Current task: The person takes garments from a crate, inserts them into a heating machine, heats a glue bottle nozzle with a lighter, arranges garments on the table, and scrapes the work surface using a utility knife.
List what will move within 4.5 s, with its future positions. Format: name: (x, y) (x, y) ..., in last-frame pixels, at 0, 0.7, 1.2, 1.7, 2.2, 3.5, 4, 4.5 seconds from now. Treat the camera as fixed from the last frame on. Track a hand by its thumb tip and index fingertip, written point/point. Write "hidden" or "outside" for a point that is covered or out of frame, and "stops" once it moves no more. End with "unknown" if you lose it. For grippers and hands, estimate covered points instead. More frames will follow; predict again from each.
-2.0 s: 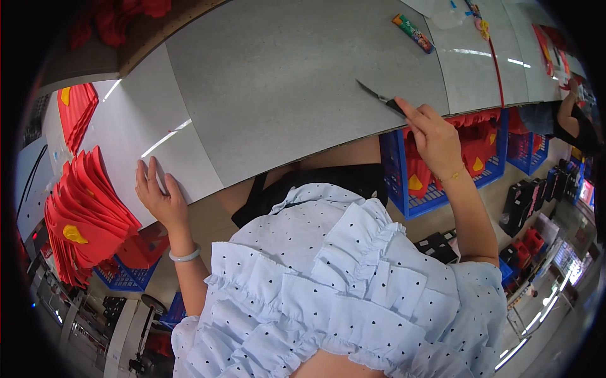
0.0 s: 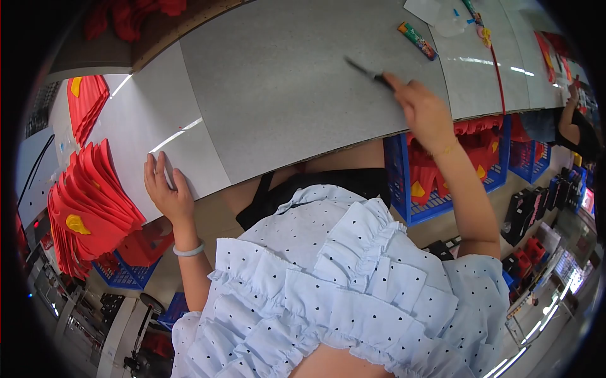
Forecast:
black utility knife: (372, 76) (364, 63) (354, 24) (345, 3) (341, 14) (343, 11) (339, 25) outside
right hand: (402, 97)/(387, 76) (398, 75)/(383, 55) (382, 44)/(366, 23) (365, 24)/(350, 8) (365, 40)/(345, 22) (364, 37)/(344, 18) (373, 45)/(355, 25) (342, 11)/outside

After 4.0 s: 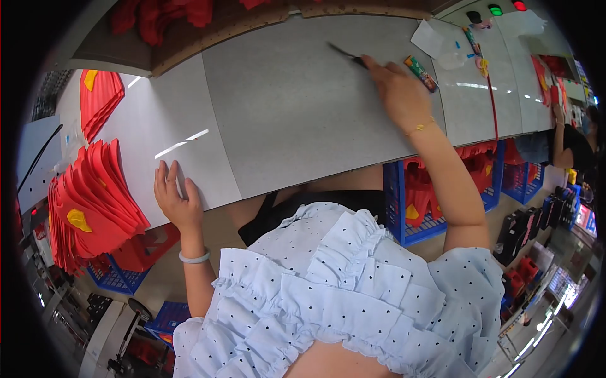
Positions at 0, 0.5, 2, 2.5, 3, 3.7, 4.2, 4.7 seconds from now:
black utility knife: (352, 58) (332, 29) (387, 105) (392, 102) (389, 103) (395, 115) (376, 107) (309, 181)
right hand: (381, 78)/(367, 58) (357, 44)/(340, 28) (415, 125)/(401, 103) (417, 127)/(402, 105) (417, 124)/(403, 101) (414, 142)/(400, 122) (389, 128)/(389, 124) (328, 188)/(332, 177)

